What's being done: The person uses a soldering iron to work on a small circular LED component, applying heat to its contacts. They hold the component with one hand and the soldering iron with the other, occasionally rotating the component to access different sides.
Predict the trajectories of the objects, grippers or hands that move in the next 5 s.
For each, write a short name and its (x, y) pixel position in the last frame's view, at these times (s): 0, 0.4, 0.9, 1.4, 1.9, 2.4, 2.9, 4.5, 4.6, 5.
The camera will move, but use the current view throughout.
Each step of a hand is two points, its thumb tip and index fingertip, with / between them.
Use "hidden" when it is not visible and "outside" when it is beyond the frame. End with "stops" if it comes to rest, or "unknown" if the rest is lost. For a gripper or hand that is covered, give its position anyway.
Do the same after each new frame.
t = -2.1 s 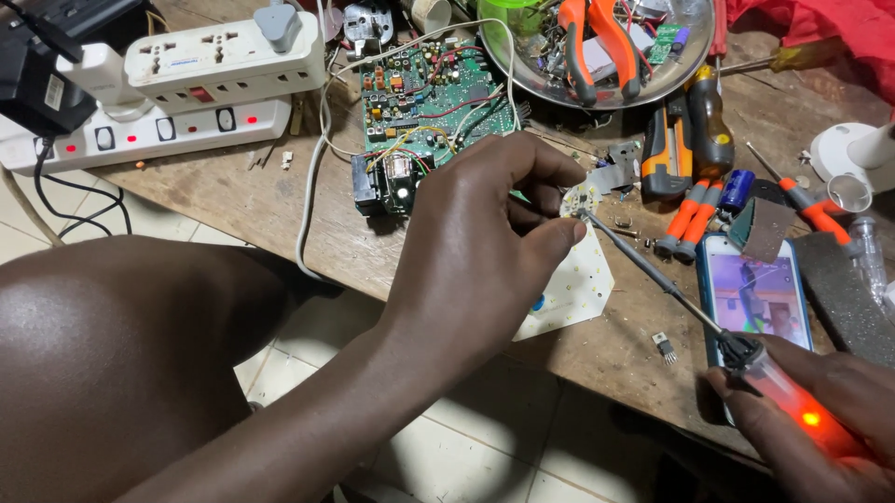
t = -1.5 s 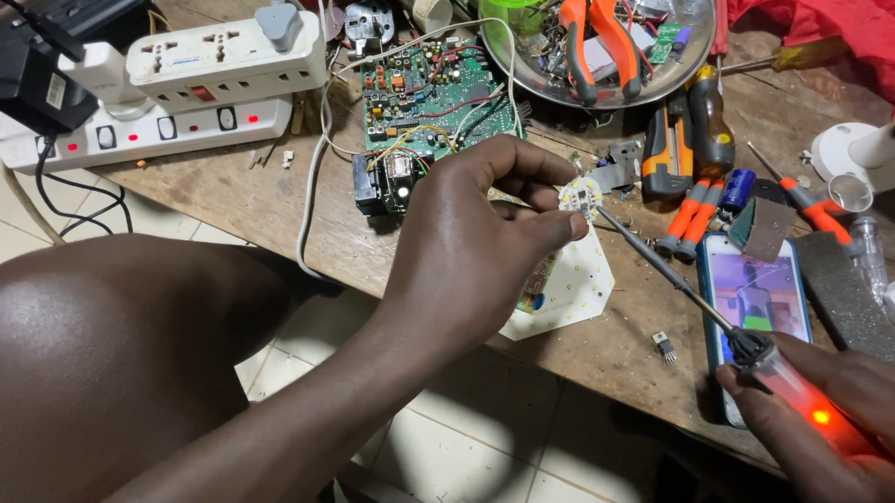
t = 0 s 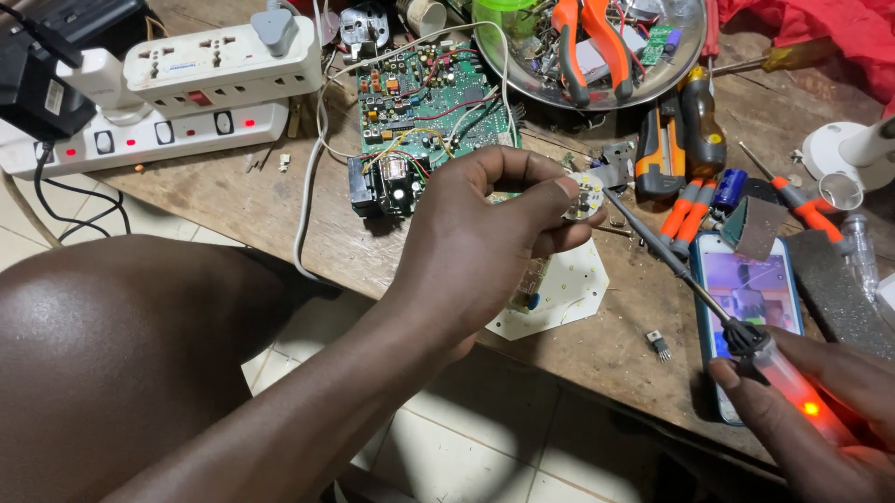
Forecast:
small round white LED board: (583, 196) (584, 183) (663, 296) (680, 337) (679, 341) (682, 342) (619, 227) (644, 204) (643, 202) (591, 183)
soldering iron with translucent handle: (744, 337) (745, 332) (822, 285) (811, 298) (823, 305) (817, 308) (770, 307) hidden hidden (749, 343)
left hand: (577, 180)/(564, 187) (565, 178)/(566, 173) (653, 285)/(675, 271) (675, 317)/(705, 315) (677, 324)/(690, 314) (680, 327)/(687, 316) (603, 232)/(606, 213) (622, 196)/(628, 177) (620, 196)/(628, 178) (573, 177)/(584, 168)
right hand: (720, 379)/(747, 332) (719, 373)/(739, 332) (736, 314)/(754, 305) (702, 334)/(745, 305) (710, 331)/(756, 316) (707, 336)/(750, 325) (733, 337)/(724, 321) unknown

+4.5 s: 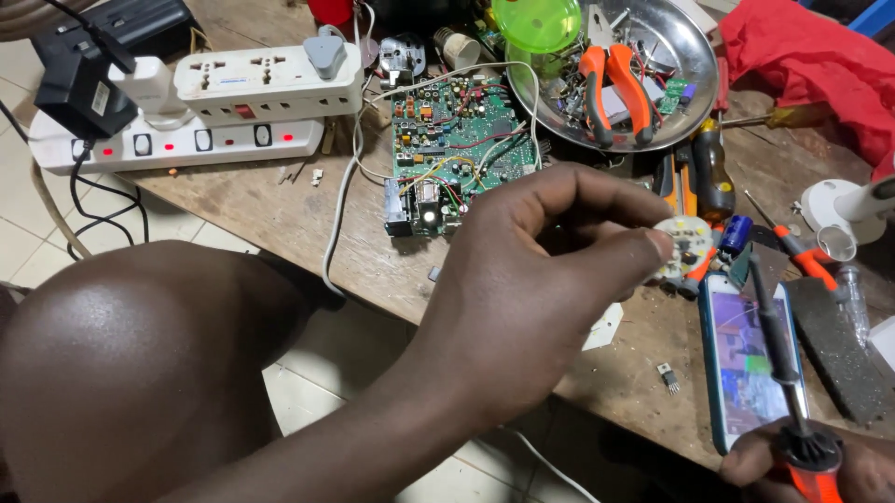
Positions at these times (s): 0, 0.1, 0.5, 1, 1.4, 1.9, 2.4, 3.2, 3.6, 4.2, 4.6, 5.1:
small round white LED board: (682, 246) (682, 244) (629, 222) (628, 221) (623, 220) (618, 219) (612, 217) stops
soldering iron with translucent handle: hidden hidden (753, 377) (740, 370) (735, 366) (736, 364) (725, 367) (718, 365) (707, 365) (700, 368) (713, 363) (716, 368)
left hand: (664, 238)/(667, 220) (662, 237)/(668, 222) (613, 216)/(622, 208) (616, 223)/(619, 212) (613, 225)/(614, 214) (606, 231)/(617, 221) (602, 230)/(614, 214) (598, 229)/(612, 211) (596, 226)/(607, 210) (596, 222)/(607, 208) (595, 222)/(603, 213) (599, 224)/(606, 215)

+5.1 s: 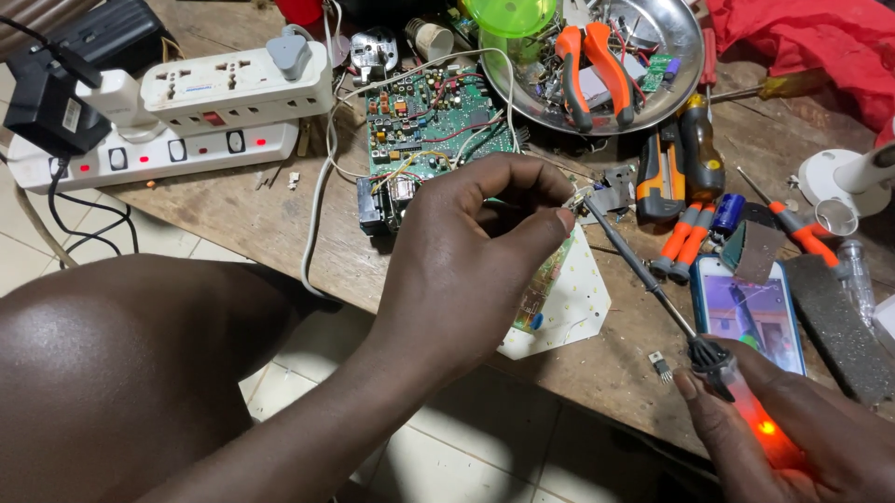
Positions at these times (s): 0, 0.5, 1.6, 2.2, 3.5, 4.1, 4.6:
small round white LED board: (575, 203) (573, 207) (657, 367) (661, 362) (629, 349) (600, 327) (592, 333)
soldering iron with translucent handle: (708, 355) (711, 353) (744, 317) (749, 309) (708, 305) (675, 288) (660, 294)
left hand: (567, 212)/(575, 203) (565, 207)/(566, 199) (646, 356)/(646, 350) (220, 142)/(220, 41) (621, 343)/(628, 335) (475, 352)/(461, 321) unknown
right hand: (691, 382)/(737, 341) (700, 384)/(735, 343) (670, 357)/(685, 338) (688, 349)/(683, 329) (648, 347)/(657, 321) (611, 346)/(631, 314) (602, 345)/(617, 316)

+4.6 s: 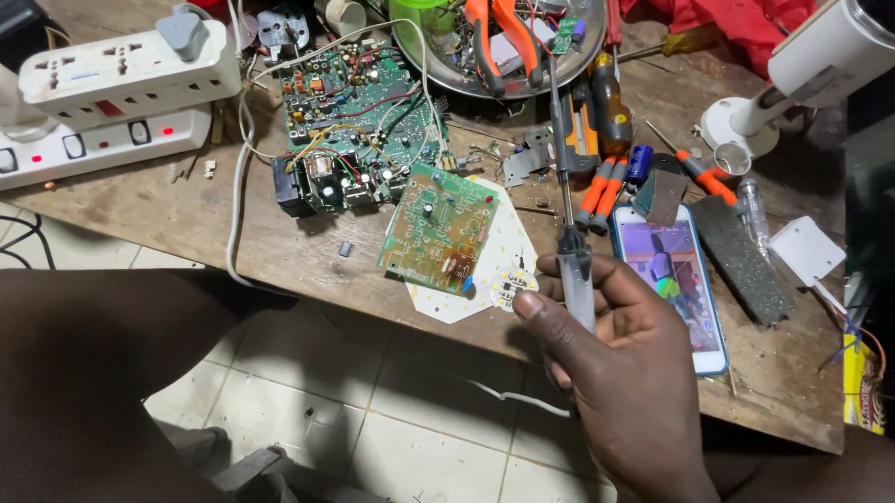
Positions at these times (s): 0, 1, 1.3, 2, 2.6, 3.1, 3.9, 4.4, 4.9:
small round white LED board: (515, 291) (515, 292) (518, 290) (548, 281) (544, 290) (539, 282) (546, 294) (557, 309) (522, 282)
soldering iron with translucent handle: (572, 246) (575, 246) (577, 244) (612, 239) (562, 238) (486, 223) (497, 236) (522, 244) (529, 238)
right hand: (523, 300)/(537, 272) (525, 301)/(539, 272) (525, 299)/(538, 272) (556, 294)/(568, 260) (568, 288)/(551, 250) (576, 282)/(562, 267) (642, 270)/(629, 255) (527, 336)/(543, 285) (512, 336)/(538, 271)

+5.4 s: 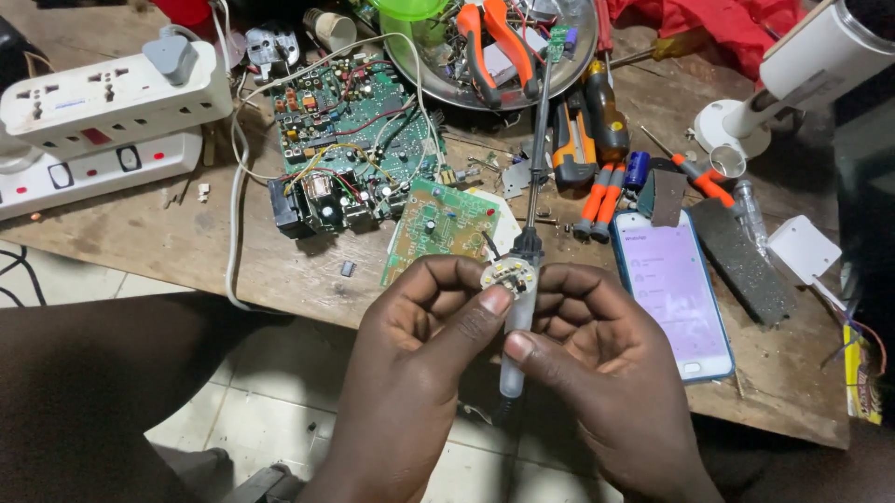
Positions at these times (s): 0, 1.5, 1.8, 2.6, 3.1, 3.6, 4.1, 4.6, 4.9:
small round white LED board: (509, 278) (488, 268) (492, 271) (498, 277) stops
soldering iron with translucent handle: (527, 247) (503, 242) (508, 243) (517, 252) stops
left hand: (499, 296)/(492, 290) (483, 285)/(467, 280) (485, 288)/(469, 281) (493, 290)/(477, 285) stops
right hand: (510, 344)/(526, 286) (755, 253)/(736, 231) (753, 261)/(733, 249) (750, 258)/(711, 260) (750, 257)/(719, 252) (746, 257)/(730, 237) (746, 254)/(725, 253) (771, 248)/(746, 260) (765, 251)/(726, 272)

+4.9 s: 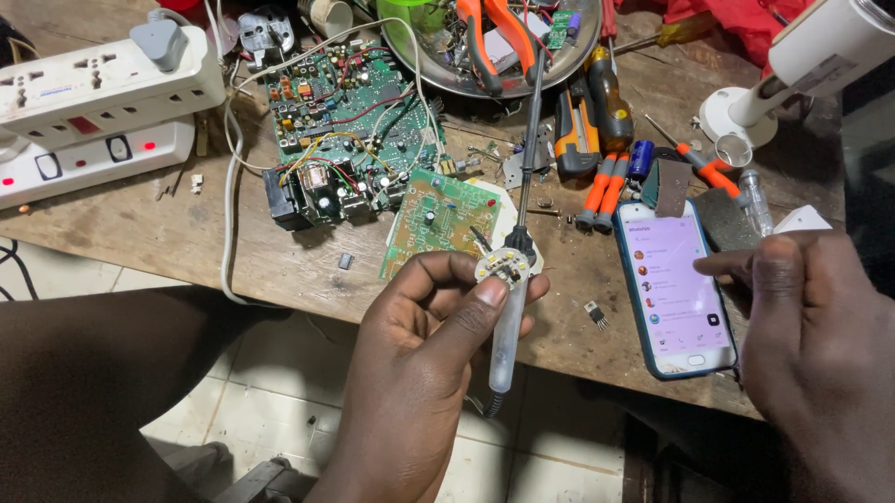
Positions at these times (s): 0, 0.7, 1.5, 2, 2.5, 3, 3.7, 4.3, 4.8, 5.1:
right hand: (772, 240)/(731, 261) (780, 255)/(777, 249) (712, 295)/(731, 266) (678, 326)/(719, 298) (707, 312)/(732, 289) (706, 313)/(730, 290) (686, 325)/(727, 292) (715, 317)/(741, 284) (698, 321)/(729, 286) (686, 314)/(722, 289)

